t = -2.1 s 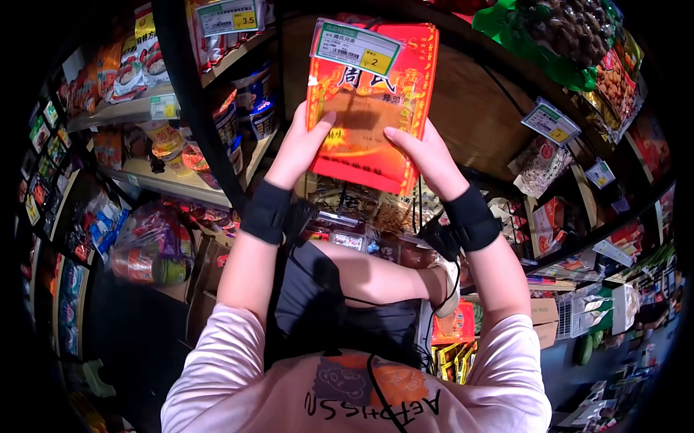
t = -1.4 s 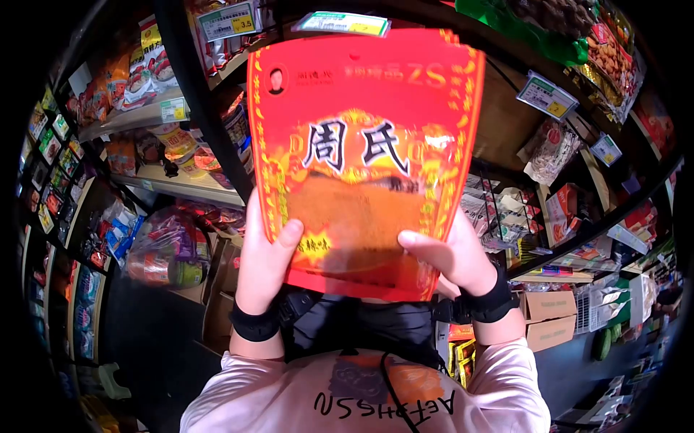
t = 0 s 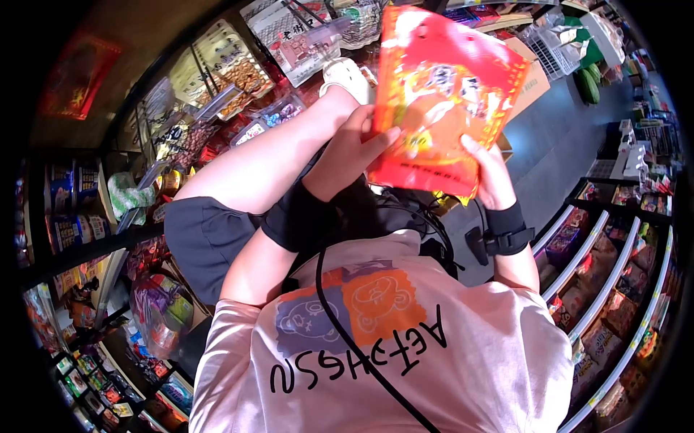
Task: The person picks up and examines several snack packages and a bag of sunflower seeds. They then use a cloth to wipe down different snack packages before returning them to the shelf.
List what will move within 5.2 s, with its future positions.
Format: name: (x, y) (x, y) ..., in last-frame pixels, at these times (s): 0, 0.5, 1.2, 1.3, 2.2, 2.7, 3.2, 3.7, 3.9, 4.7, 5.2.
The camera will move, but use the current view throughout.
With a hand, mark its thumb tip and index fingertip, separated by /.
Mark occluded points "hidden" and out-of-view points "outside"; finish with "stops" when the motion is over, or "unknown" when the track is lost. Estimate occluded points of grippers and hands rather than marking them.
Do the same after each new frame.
stack of red snack packets: (442, 106) (437, 108) (415, 115) stops
single red snack packet: (81, 76) (81, 76) (81, 76) (81, 76) (77, 66) (64, 84) (58, 185) (428, 70) (460, 100) (414, 115) (414, 115)
left hand: (396, 139)/(384, 122) (395, 136)/(396, 124) (319, 118)/(328, 103) (201, 111)/(209, 80) (64, 114)/(73, 106) (43, 147)/(49, 126) (76, 275)/(70, 249) (258, 195)/(263, 158) (274, 183)/(280, 150) unknown
right hand: (465, 136)/(461, 118) (440, 120)/(442, 115) (420, 126)/(414, 127) (425, 104)/(418, 101) (92, 55)/(98, 55) unknown

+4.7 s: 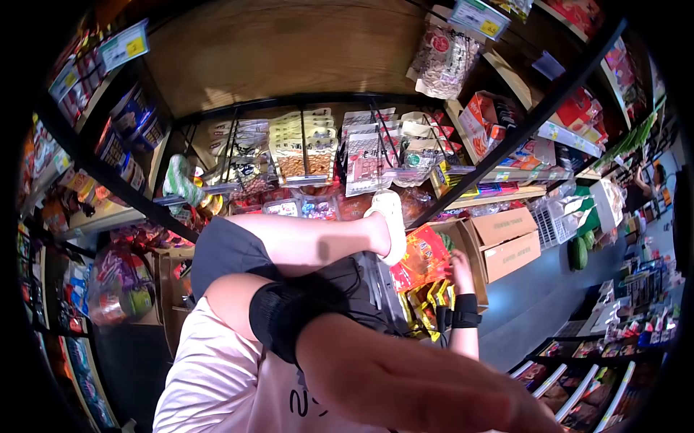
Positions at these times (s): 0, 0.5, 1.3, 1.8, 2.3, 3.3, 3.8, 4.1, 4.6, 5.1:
bag of sunflower seeds: (445, 56) (445, 56) (455, 66) (473, 79) (500, 115) (244, 187) (207, 214) (208, 213) (223, 220) (223, 221)
bag of sunflower seeds: hidden hidden (429, 50) (429, 50) (429, 50) (429, 50) (442, 57) (452, 65) (494, 92) (518, 114)
left hand: (476, 379)/(542, 411) (300, 364)/(410, 428) (176, 238)/(218, 232) (226, 239)/(252, 240) (312, 236)/(332, 223) (221, 243)/(240, 219) (189, 272)/(206, 245) (186, 268)/(206, 242) (196, 269)/(215, 246) (198, 273)/(219, 247)
right hand: (453, 258)/(452, 253) (475, 129)/(455, 125) (464, 95)/(450, 90) (489, 118)/(471, 110) (513, 159)/(491, 143) (454, 97)/(444, 98) (461, 85)/(437, 88) (464, 94)/(447, 84) (514, 138)/(500, 124) (533, 171)/(520, 151)

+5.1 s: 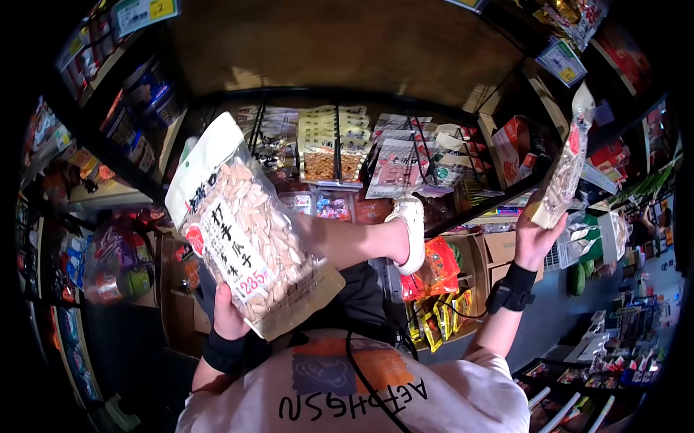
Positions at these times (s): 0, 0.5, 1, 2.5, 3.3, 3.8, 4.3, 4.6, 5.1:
bag of sunflower seeds: (249, 229) (239, 234) (193, 257) (206, 242) (311, 163) (372, 100) (372, 99) (388, 104) (377, 104)
bag of sunflower seeds: (567, 160) (524, 169) (406, 122) (360, 127) stops
left hand: (216, 284)/(239, 254) (203, 283)/(228, 257) (181, 320)/(188, 283) (189, 301)/(201, 270) (326, 202)/(341, 197) (354, 104)/(361, 108) (344, 83)/(354, 89) (314, 66)/(344, 75) (337, 104)/(330, 95)
right hand: (566, 214)/(557, 192) (534, 213)/(517, 198) (465, 120)/(447, 124) (427, 112)/(431, 103) (391, 219)/(373, 214) (424, 93)/(416, 98) (442, 100)/(416, 108) (432, 101)/(408, 107) (399, 109)/(383, 116)

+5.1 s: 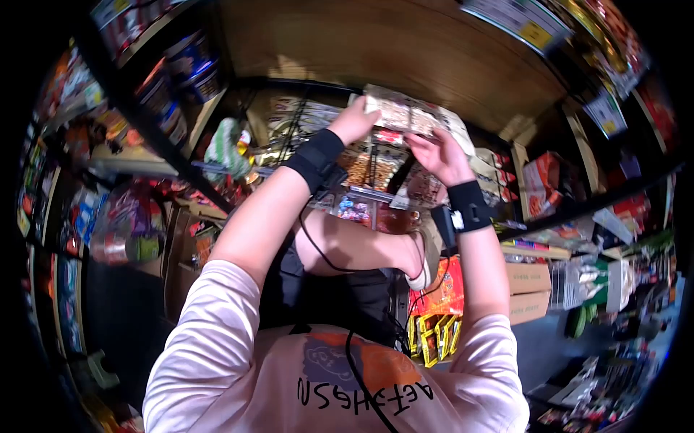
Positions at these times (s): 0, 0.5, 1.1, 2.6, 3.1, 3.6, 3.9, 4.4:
green and white striped cloth: (227, 147) (220, 134) (208, 242) (345, 279) (249, 228) (224, 265) (298, 281) (276, 360)
clear packet of orange snack sticks: hidden hidden (140, 302) (203, 254) (135, 260) (199, 320) (194, 301) (252, 301)
left hand: (380, 111)/(374, 101) (226, 141)/(210, 138) (206, 239)/(213, 234) (191, 251)/(194, 251) (143, 299)/(143, 284) (207, 355)/(213, 331) (202, 371)/(201, 334) (207, 347)/(200, 302)
right hand: (440, 127)/(424, 130) (429, 225)/(415, 206) (326, 297)/(325, 251) (330, 263)/(331, 253) (278, 249)/(279, 220) (233, 286)/(220, 253) (323, 265)/(284, 261) (268, 345)/(259, 302)

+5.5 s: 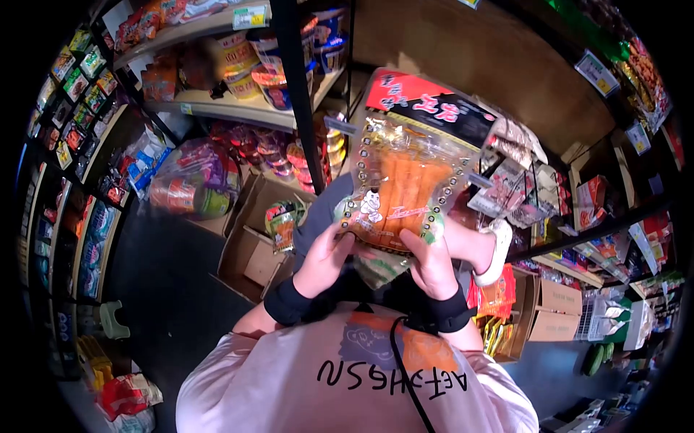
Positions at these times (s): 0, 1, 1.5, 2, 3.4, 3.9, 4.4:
green and white striped cloth: (382, 260) (363, 193) (363, 145) (365, 136) (398, 69) (438, 125) (407, 203)
clear packet of orange snack sticks: (412, 173) (335, 64) (324, 29) (324, 27) (388, 1) (341, 35) hidden
left hand: (350, 236)/(359, 217) (297, 100)/(323, 97) (290, 63)/(315, 57) (297, 46)/(322, 49) (393, 17)/outside (306, 83)/(323, 81) (276, 248)/(278, 251)
right hand: (402, 235)/(404, 207) (383, 135)/(385, 108) (387, 86)/(377, 77) (383, 67)/(374, 61) (408, 35)/(399, 36) (467, 88)/(448, 85) (442, 191)/(422, 181)

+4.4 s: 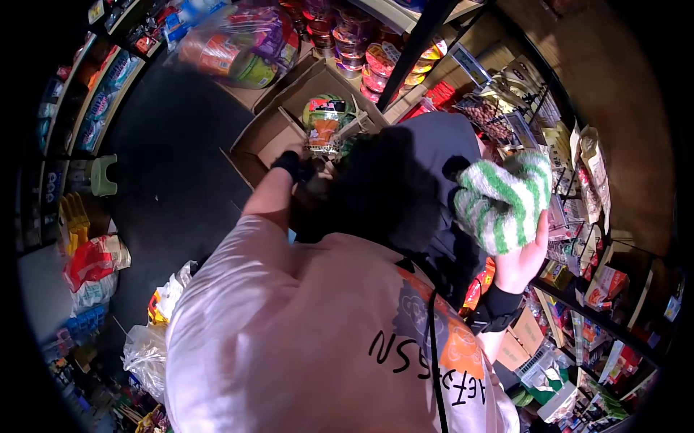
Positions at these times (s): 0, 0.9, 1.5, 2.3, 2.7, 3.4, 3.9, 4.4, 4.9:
green and white striped cloth: (504, 202) (509, 221) (548, 191) (482, 192) (543, 226) (482, 220) (510, 206) (514, 204) (501, 213)
clear packet of orange snack sticks: (323, 126) (337, 116) (438, 101) (573, 296) (556, 311) (592, 422) (583, 382) (580, 382) (585, 342)
left hand: (305, 142)/(305, 146) (308, 133)/(311, 136) (265, 98)/(291, 77) (396, 161)/(419, 163) (415, 183)/(424, 168) (422, 272)/(440, 270) (420, 247)/(434, 246) (422, 243)/(436, 241) (411, 218)/(443, 196)
right hand: (544, 217)/(534, 193) (546, 233)/(537, 207) (555, 218)/(551, 187) (446, 184)/(447, 162) (567, 230)/(563, 207) (427, 238)/(424, 215) (470, 198)/(476, 179) (506, 186)/(509, 165) (451, 215)/(455, 189)

